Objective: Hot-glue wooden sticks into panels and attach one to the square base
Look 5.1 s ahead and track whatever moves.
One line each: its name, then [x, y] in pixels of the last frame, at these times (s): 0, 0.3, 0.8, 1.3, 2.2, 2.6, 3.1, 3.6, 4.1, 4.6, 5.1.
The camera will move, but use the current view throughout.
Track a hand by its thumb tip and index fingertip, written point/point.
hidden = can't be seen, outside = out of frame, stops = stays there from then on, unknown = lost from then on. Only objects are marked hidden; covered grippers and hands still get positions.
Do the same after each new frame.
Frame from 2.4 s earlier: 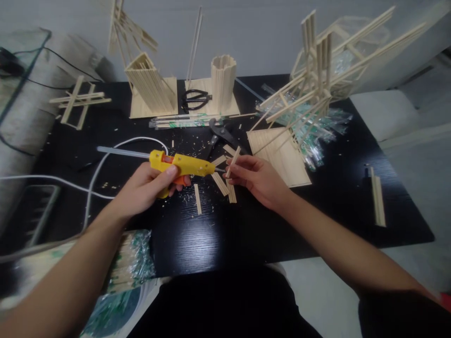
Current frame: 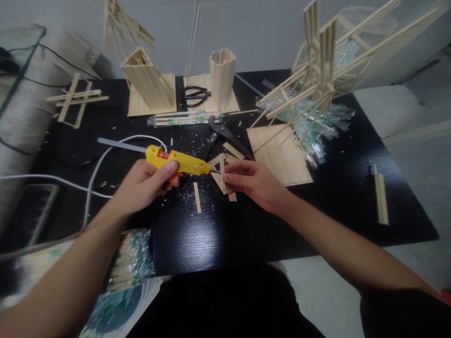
yellow hot glue gun: [176, 163] [175, 161] [172, 158] [170, 154] [168, 160] stops
short wooden stick strip: [197, 197] [197, 197] [197, 197] [197, 197] [198, 196] [208, 187] stops
short wooden stick strip: [223, 174] [222, 174] [220, 177] [220, 177] [226, 170] [217, 180] [212, 186] stops
left hand: [176, 163]/[173, 186] [174, 162]/[172, 186] [175, 157]/[172, 181] [171, 167]/[170, 159] [202, 212]/[200, 183] [209, 206]/[205, 172] [210, 206]/[207, 172] [210, 206]/[207, 172] [210, 205]/[207, 172] [211, 209]/[209, 166] [211, 206]/[208, 171]
right hand: [223, 178]/[226, 173] [223, 180]/[224, 174] [222, 182]/[224, 177] [220, 184]/[223, 179] [225, 174]/[229, 172] [215, 189]/[221, 182] [211, 196]/[217, 186] [210, 195]/[216, 188] stops

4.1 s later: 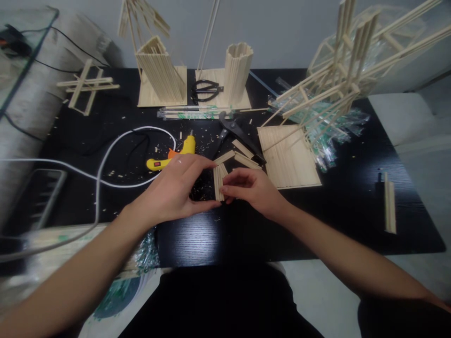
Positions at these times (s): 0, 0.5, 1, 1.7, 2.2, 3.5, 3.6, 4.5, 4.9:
short wooden stick strip: [216, 183] [217, 182] [216, 184] [216, 183] [215, 182] [212, 183] [212, 183] [211, 181] [208, 177]
short wooden stick strip: [221, 183] [222, 182] [219, 184] [219, 182] [217, 180] [214, 180] [214, 180] [213, 178] [210, 174]
left hand: [218, 201]/[216, 168] [219, 205]/[219, 162] [218, 202]/[218, 167] [218, 200]/[216, 166] [210, 178]/[209, 161] [205, 167]/[199, 174] [205, 167]/[199, 174] [200, 165]/[198, 171] [198, 161]/[196, 168]
right hand: [219, 191]/[224, 185] [220, 191]/[225, 183] [218, 192]/[223, 185] [218, 190]/[222, 187] [218, 192]/[220, 190] [216, 197]/[221, 199] [216, 197]/[221, 199] [218, 195]/[221, 195] [220, 194]/[220, 194]

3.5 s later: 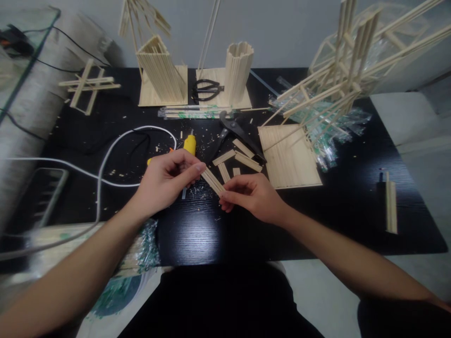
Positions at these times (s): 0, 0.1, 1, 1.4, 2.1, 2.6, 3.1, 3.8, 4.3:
left hand: [205, 167]/[200, 173] [205, 167]/[199, 173] [201, 165]/[198, 171] [199, 161]/[197, 168] [206, 170]/[203, 174] [201, 165]/[200, 169] [210, 172]/[206, 177] [216, 181]/[210, 189] [220, 188]/[217, 189]

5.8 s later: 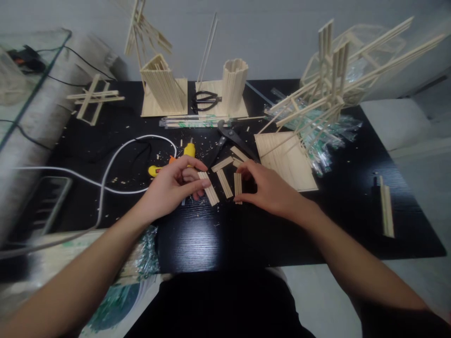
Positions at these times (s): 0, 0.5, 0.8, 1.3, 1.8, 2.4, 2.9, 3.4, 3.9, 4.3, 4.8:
short wooden stick strip: [209, 190] [214, 198] [213, 199] [220, 192] [221, 191] [218, 192] [220, 192] [219, 192] [221, 190] [227, 186] [221, 203]
short wooden stick strip: [211, 189] [217, 199] [216, 199] [223, 192] [223, 192] [220, 192] [222, 192] [222, 192] [223, 191] [230, 186] [224, 202]
small wooden stick panel: [238, 189] [224, 197] [222, 198] [227, 192] [223, 192] [225, 191] [226, 193] [225, 193] [227, 191] [233, 186] [229, 202]
left hand: [210, 182]/[205, 172] [219, 191]/[214, 179] [222, 194]/[215, 181] [219, 212]/[225, 172] [222, 214]/[226, 173] [216, 208]/[226, 171] [218, 210]/[226, 170] [219, 213]/[224, 170] [217, 217]/[223, 166] [173, 175]/[178, 159] [177, 167]/[175, 152]
right hand: [235, 198]/[237, 177] [217, 201]/[218, 190] [215, 203]/[218, 193] [220, 194]/[222, 185] [219, 198]/[231, 179] [220, 195]/[223, 181] [221, 198]/[220, 186] [220, 199]/[222, 187] [219, 197]/[222, 187] [228, 190]/[230, 175] [222, 206]/[223, 188]

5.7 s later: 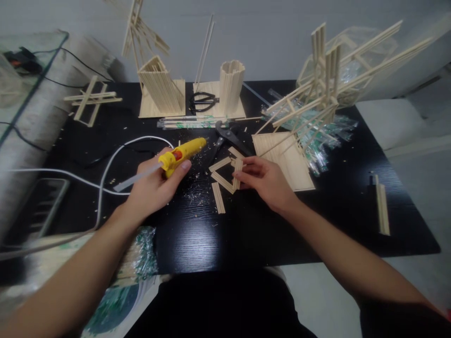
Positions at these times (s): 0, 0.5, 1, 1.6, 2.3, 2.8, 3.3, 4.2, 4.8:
yellow hot glue gun: [180, 156] [189, 171] [184, 160] [181, 158] [185, 170] [187, 172] [187, 173] [186, 169] [183, 165]
small wooden stick panel: [237, 174] [238, 170] [243, 175] [244, 181] [246, 191] stops
small wooden stick panel: [223, 183] [223, 183] [223, 183] [223, 184] [237, 168] [238, 166] [237, 167] [235, 170] [232, 174]
left hand: [188, 163]/[186, 167] [189, 174]/[193, 186] [184, 162]/[189, 179] [182, 161]/[189, 177] [186, 174]/[190, 185] [187, 174]/[189, 188] [187, 176]/[187, 190] [187, 173]/[182, 188] [185, 167]/[179, 186]
right hand: [232, 174]/[238, 164] [237, 168]/[240, 162] [242, 177]/[233, 170] [236, 186]/[229, 185] [234, 181]/[232, 158] [238, 173]/[240, 149] [237, 174]/[239, 150] [235, 179]/[236, 155] [233, 183]/[233, 157]

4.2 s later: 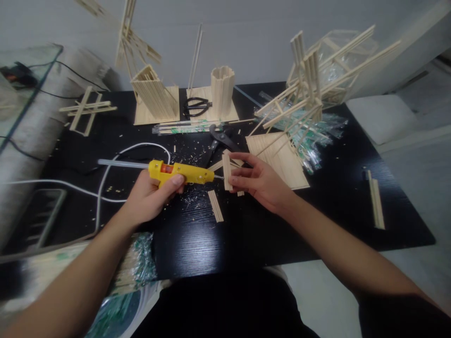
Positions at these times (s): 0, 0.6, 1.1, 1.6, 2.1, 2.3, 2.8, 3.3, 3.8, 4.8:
yellow hot glue gun: [180, 174] [177, 170] [174, 167] [164, 155] [169, 162] [173, 164] [167, 166] stops
short wooden stick strip: [216, 206] [216, 206] [216, 206] [216, 206] [216, 206] [216, 206] [216, 204] [208, 191] stops
short wooden stick strip: [218, 206] [218, 206] [218, 206] [218, 206] [218, 206] [218, 206] [218, 203] [210, 191] stops
small wooden stick panel: [228, 173] [225, 176] [224, 179] [223, 183] [228, 175] [230, 171] [230, 171] [221, 186] [219, 190] [218, 191]
left hand: [181, 177]/[178, 193] [179, 172]/[175, 191] [178, 169]/[172, 189] [174, 160]/[171, 168] [169, 176]/[163, 162] [179, 179]/[178, 159] [221, 216]/[216, 189] [214, 209]/[214, 173] [216, 209]/[214, 173] [216, 213]/[215, 171]
right hand: [229, 181]/[230, 158] [227, 185]/[227, 160] [227, 188]/[224, 162] [226, 193]/[221, 166] [230, 179]/[231, 160] [230, 175]/[235, 157] [229, 177]/[233, 163] [219, 193]/[221, 183] [217, 198]/[219, 187] [216, 198]/[219, 188]

